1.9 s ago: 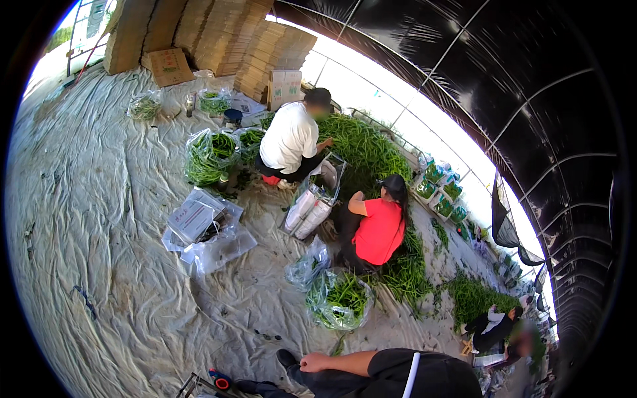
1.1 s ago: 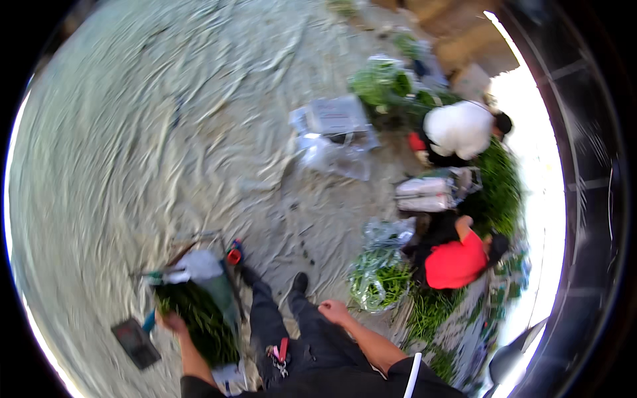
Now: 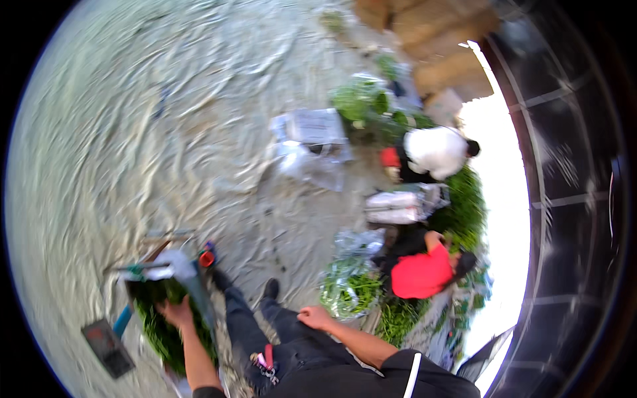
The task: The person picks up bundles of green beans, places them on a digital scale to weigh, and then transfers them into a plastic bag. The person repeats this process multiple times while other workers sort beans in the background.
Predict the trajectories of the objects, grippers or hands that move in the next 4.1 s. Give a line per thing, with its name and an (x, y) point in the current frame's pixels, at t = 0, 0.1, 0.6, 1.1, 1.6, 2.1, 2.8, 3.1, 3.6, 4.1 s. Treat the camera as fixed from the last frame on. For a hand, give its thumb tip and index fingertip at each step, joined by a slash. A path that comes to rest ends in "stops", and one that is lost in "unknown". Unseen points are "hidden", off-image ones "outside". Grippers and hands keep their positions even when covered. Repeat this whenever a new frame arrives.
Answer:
bunch of long green beans: hidden hidden hidden hidden (162, 341) outside (212, 362) (243, 331) (259, 298) (270, 295)
left hand: (185, 293)/(165, 293) (185, 294)/(166, 297) (187, 289)/(162, 284) (186, 287)/(175, 290) (168, 329)/(159, 338) (179, 392)/(172, 394) (224, 355)/(214, 352) (258, 326)/(246, 318) (268, 311)/(247, 296) (213, 345)/(189, 341)
right hand: (299, 317)/(301, 315) (298, 315)/(299, 312) (305, 311)/(305, 307) (314, 297)/(314, 294) (311, 301)/(312, 297) (302, 297)/(301, 293) (290, 312)/(285, 299) (275, 343)/(249, 323) (278, 319)/(274, 311) (286, 315)/(281, 310)

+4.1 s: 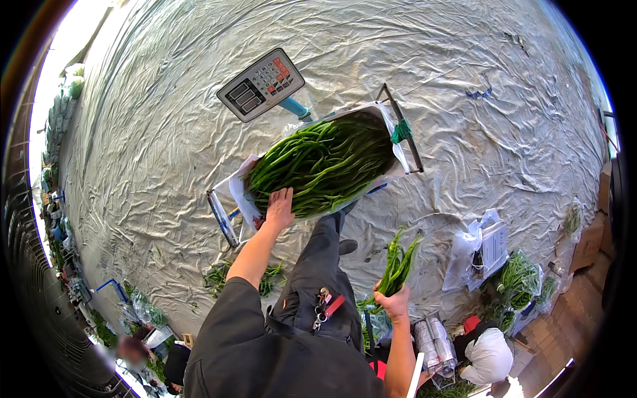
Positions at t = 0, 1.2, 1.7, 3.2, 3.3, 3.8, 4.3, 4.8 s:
bunch of long green beans: (394, 274) (383, 290) (381, 285) (371, 291) (372, 291) (370, 293) (372, 293) (335, 308)
bunch of long green beans: hidden (302, 196) (296, 197) (316, 210) (310, 211) (287, 206) (303, 224) (321, 228)
left hand: (292, 213)/(291, 186) (288, 205)/(290, 196) (286, 208)/(287, 199) (304, 229)/(306, 220) (297, 229)/(301, 216) (274, 225)/(277, 222) (295, 256)/(306, 240) (311, 260)/(323, 244)
right hand: (376, 293)/(380, 287) (369, 307)/(375, 297) (368, 303)/(374, 295) (360, 311)/(366, 301) (362, 312)/(367, 302) (360, 312)/(365, 302) (360, 305)/(367, 299) (347, 304)/(351, 301)

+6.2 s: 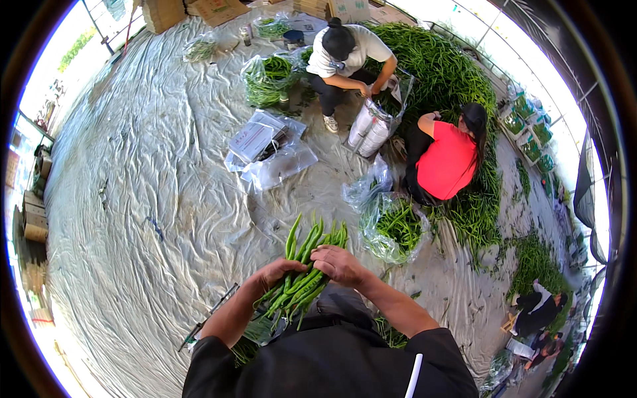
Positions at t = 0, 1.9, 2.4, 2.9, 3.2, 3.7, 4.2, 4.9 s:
bunch of long green beans: (330, 247) (402, 127) (394, 125) (390, 117) (386, 109) (389, 124) (391, 119) (394, 119)
bunch of long green beans: (298, 274) (322, 120) (318, 124) (314, 127) (312, 129) (308, 135) (313, 137) (313, 139)
left hand: (303, 267)/(310, 274) (326, 117)/(327, 120) (321, 122)/(322, 126) (317, 124)/(317, 129) (315, 127)/(315, 131) (311, 134)/(312, 139) (317, 135)/(316, 142) (317, 138)/(316, 144)
right hand: (319, 269)/(318, 265) (396, 127)/(400, 129) (389, 121)/(390, 124) (385, 115)/(384, 117) (383, 108)/(381, 109) (387, 120)/(389, 125) (388, 117)/(392, 120) (390, 117)/(396, 121)

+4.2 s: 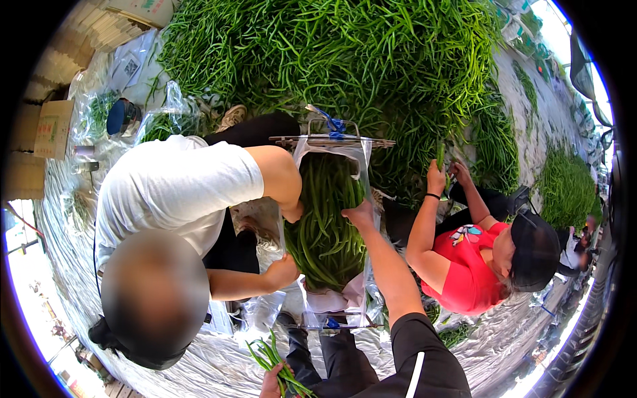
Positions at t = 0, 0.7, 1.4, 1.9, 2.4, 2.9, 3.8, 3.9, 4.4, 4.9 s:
bunch of long green beans: (279, 370) (279, 368) (284, 368) (284, 369) (314, 376) (342, 366) (325, 386) (324, 387) (327, 380) (332, 345)
left hand: (279, 364)/(283, 361) (281, 363)/(285, 360) (287, 366)/(290, 362) (287, 369)/(291, 362) (320, 394)/(322, 384) (344, 381)/(348, 374) (325, 387)/(330, 385) (325, 389)/(330, 385) (337, 392)/(344, 378) (344, 363)/(343, 353)
right hand: (342, 213)/(349, 200) (346, 210)/(357, 196) (344, 207)/(371, 190) (346, 233)/(356, 227) (327, 371)/(322, 366) (360, 344)/(350, 344) (329, 379)/(324, 375) (327, 383)/(323, 378) (333, 373)/(331, 361) (328, 294)/(330, 288)

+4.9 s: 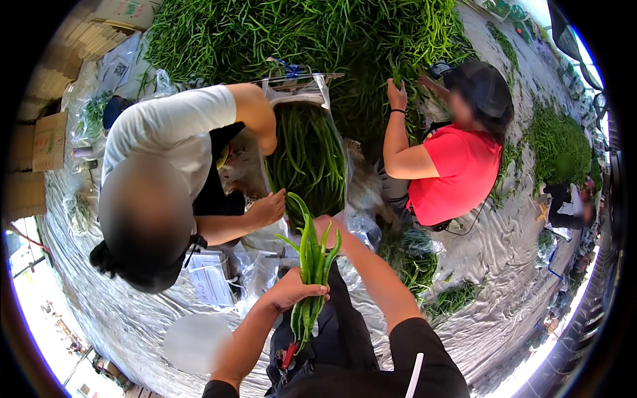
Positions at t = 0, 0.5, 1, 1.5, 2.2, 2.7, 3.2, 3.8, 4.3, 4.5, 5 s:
bunch of long green beans: (312, 271) (315, 175) (315, 173) (324, 180) hidden hidden hidden hidden hidden hidden hidden
left hand: (325, 289)/(326, 281) (325, 186)/(322, 179) (327, 188)/(323, 180) (342, 199)/(335, 189) (362, 215)/(347, 203) (272, 333)/(273, 328) (360, 345)/(361, 340) (372, 386)/(375, 381) (354, 396)/(360, 396) stops
right hand: (312, 234)/(314, 229) (328, 249)/(331, 251) (345, 223)/(346, 216) (351, 227)/(351, 224) (356, 226)/(356, 213) (304, 229)/(308, 223) (288, 345)/(286, 339) (274, 342)/(275, 339) (358, 385)/(355, 380) (334, 379)/(332, 374) (347, 383)/(345, 378)

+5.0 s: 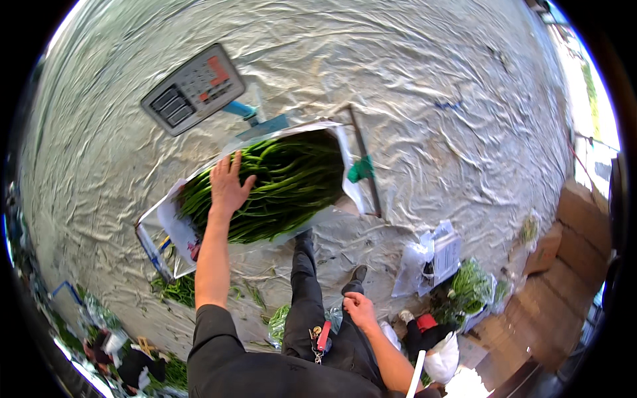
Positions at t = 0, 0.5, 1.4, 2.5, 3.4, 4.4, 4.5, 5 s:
left hand: (251, 175)/(237, 150) (243, 184)/(233, 170) (239, 205)/(235, 198) (527, 390)/(533, 387) (557, 280)/(555, 280) (538, 266)/(537, 265) (536, 272)/(535, 270) (529, 286)/(529, 285)
right hand: (346, 299)/(346, 295) (349, 299)/(351, 296) (354, 296)/(354, 292) (392, 305)/(387, 305) (463, 259)/(456, 259) (494, 268)/(489, 266) (489, 272)/(485, 270) (494, 294)/(492, 291)

